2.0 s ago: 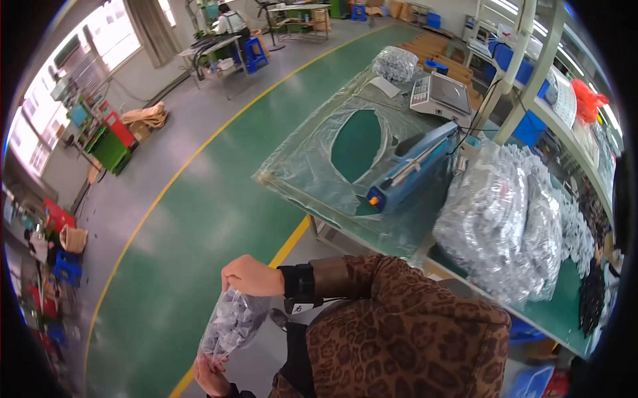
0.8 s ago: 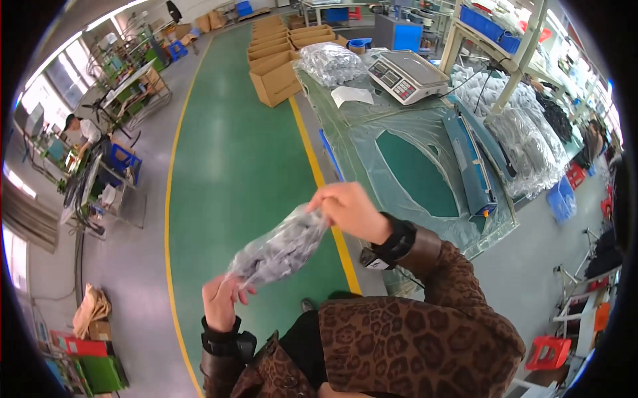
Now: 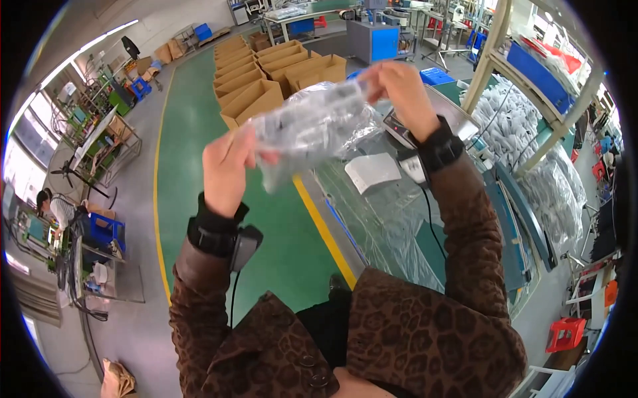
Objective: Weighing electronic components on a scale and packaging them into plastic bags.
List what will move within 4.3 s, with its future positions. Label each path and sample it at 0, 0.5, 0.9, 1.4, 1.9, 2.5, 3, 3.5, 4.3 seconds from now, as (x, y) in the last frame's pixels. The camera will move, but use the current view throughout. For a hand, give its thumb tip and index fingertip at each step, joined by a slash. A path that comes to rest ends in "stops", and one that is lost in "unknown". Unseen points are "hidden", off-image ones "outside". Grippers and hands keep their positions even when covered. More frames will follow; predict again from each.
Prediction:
clear bag of white-sleeved parts: (307, 127) (327, 106) (328, 110) (334, 112) (332, 114) (333, 118) (334, 119) (334, 119) (336, 132)
stack of filled clear bags: (357, 129) (357, 129) (357, 129) (322, 135) (320, 141) (322, 123) (325, 108) (325, 108) (328, 135)
blue tape dispenser with tape roll: (360, 81) (360, 81) (360, 81) (360, 81) (360, 81) (364, 92) (366, 97) (364, 99) (479, 183)
left hand: (255, 130)/(256, 163) (341, 141)/(337, 143) (296, 112)/(287, 108) (282, 111)/(276, 109) (282, 120)/(291, 120) (276, 116)/(294, 121) (293, 81)/(310, 94) (329, 78)/(345, 96) (267, 109)/(282, 114)
right hand: (376, 77)/(362, 86) (388, 105)/(379, 105) (393, 112)/(385, 110) (397, 108)/(388, 106) (387, 94)/(386, 93) (366, 95)/(374, 99) (374, 104)/(381, 105) (372, 105)/(377, 106) (488, 195)/(492, 199)

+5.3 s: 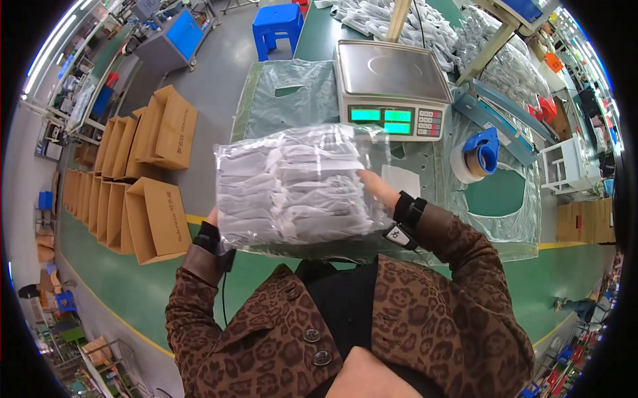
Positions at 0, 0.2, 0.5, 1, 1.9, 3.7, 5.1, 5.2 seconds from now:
clear bag of white-sleeved parts: (294, 186) (296, 192) (298, 196) (292, 186) (281, 118) (276, 85) stops
stack of filled clear bags: (297, 209) (299, 214) (300, 216) (292, 207) (282, 139) (271, 132) (285, 139) (286, 139)
left hand: (225, 197)/(242, 197) (233, 194)/(250, 194) (239, 196)/(256, 194) (249, 148)/(266, 153) (274, 53)/(287, 68) (224, 69)/(250, 68) (240, 74)/(267, 80) (241, 75)/(267, 80)
right hand: (352, 172)/(345, 176) (350, 171)/(332, 175) (350, 175)/(329, 179) (338, 188)/(315, 188) (284, 171)/(291, 161) (321, 95)/(324, 88) (323, 63)/(311, 75) (322, 63)/(310, 75)

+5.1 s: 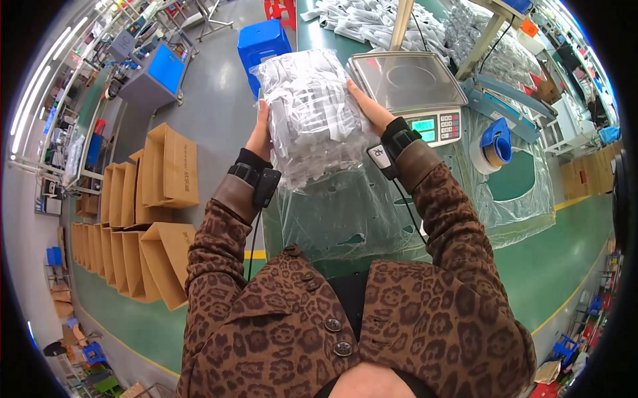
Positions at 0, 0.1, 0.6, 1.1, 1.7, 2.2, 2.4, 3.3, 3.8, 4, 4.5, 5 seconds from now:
clear bag of white-sleeved parts: (309, 111) (308, 112) (308, 111) (305, 110) (293, 124) (300, 123) (298, 123) (292, 130) (295, 133) (294, 131) (295, 130) (300, 122)
stack of filled clear bags: (317, 164) (317, 164) (323, 158) (324, 155) (309, 174) (314, 174) (312, 175) (301, 187) (304, 184) (302, 179) (303, 178) (306, 157)
left hand: (261, 103)/(286, 105) (261, 104)/(286, 105) (274, 109)/(293, 105) (276, 118)/(288, 109) (247, 133)/(273, 126) (243, 117)/(274, 113) (244, 113)/(278, 112) (248, 149)/(276, 146) (293, 198)/(279, 186) (292, 189)/(276, 182) (286, 186)/(281, 188) (282, 200)/(284, 215)
right hand: (349, 82)/(333, 95) (348, 83)/(333, 95) (352, 85)/(337, 97) (352, 84)/(337, 96) (340, 91)/(325, 102) (344, 81)/(321, 94) (341, 84)/(319, 98) (343, 106)/(319, 117) (350, 172)/(354, 162) (347, 167)/(351, 163) (353, 169)/(357, 170) (374, 188)/(380, 185)

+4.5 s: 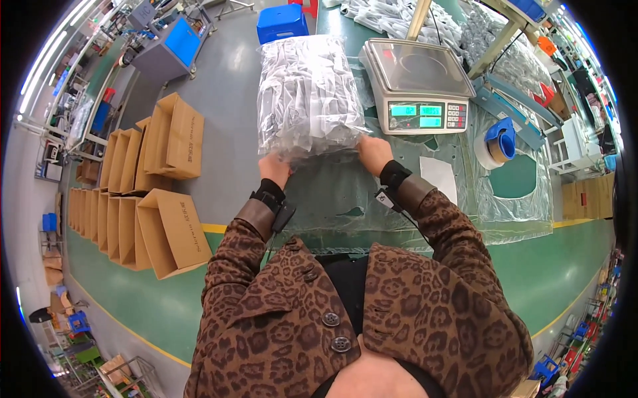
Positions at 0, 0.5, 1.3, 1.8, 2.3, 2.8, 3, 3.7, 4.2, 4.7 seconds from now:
stack of filled clear bags: (311, 145) (316, 125) (316, 125) (316, 125) (316, 125) (316, 125) (316, 125) hidden hidden hidden
left hand: (293, 154)/(287, 156) (286, 168)/(287, 183) (459, 234)/(454, 236) (517, 263)/(512, 263) (561, 236)/(557, 234) (558, 182)/(554, 182) (549, 155)/(545, 157) (523, 77)/(520, 79) (487, 35)/(486, 38) (465, 19)/(463, 22)
right hand: (360, 146)/(364, 147) (378, 166)/(385, 163) (490, 232)/(493, 226) (508, 263)/(506, 262) (515, 287)/(516, 288) (553, 204)/(553, 205) (547, 172)/(545, 173) (539, 108)/(538, 110) outside outside

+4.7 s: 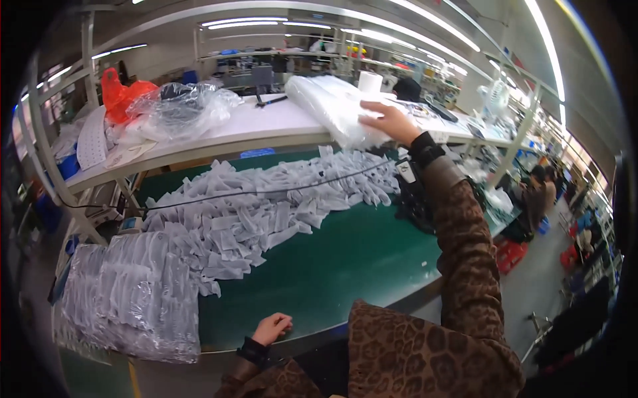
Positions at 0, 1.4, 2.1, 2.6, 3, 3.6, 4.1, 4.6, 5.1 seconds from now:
empty clear plastic bag: hidden (358, 202) (318, 265) (326, 260) (361, 249) (385, 235) (390, 225) (394, 225) (390, 228)
left hand: (289, 319)/(291, 321) (354, 250)/(357, 235) (296, 258)/(293, 256) (300, 246)/(301, 250) (344, 224)/(343, 227) (366, 215)/(364, 216) (367, 208)/(364, 211) (376, 220)/(375, 222) (369, 212)/(367, 217)
right hand: (363, 122)/(361, 112) (372, 259)/(371, 261) (346, 240)/(344, 241) (353, 237)/(354, 242) (383, 239)/(384, 246) (402, 234)/(401, 240) (410, 223)/(410, 229) (411, 216)/(409, 221) (406, 223)/(406, 228)

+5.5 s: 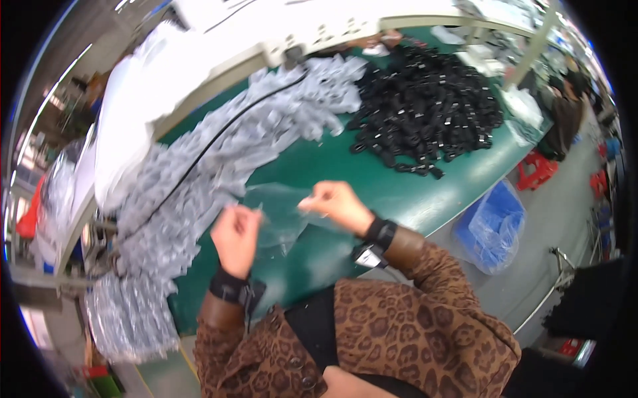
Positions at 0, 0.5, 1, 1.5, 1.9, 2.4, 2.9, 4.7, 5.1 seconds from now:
empty clear plastic bag: (279, 214) (276, 229) (289, 229) (302, 239) (306, 226) (324, 232) (321, 220) (337, 210) (337, 210)
left hand: (259, 212)/(252, 213) (280, 228)/(278, 232) (278, 223)/(274, 227) (291, 225)/(288, 226) (283, 217)/(281, 218) (318, 228)/(312, 224) (293, 210)/(292, 209) (272, 270)/(270, 263) (271, 271)/(270, 263)
right hand: (302, 205)/(320, 209) (287, 233)/(293, 231) (300, 220)/(304, 211) (312, 216)/(310, 209) (320, 215)/(321, 209) (328, 210)/(329, 201) (342, 198)/(343, 199) (259, 232)/(253, 215) (262, 236)/(256, 226)

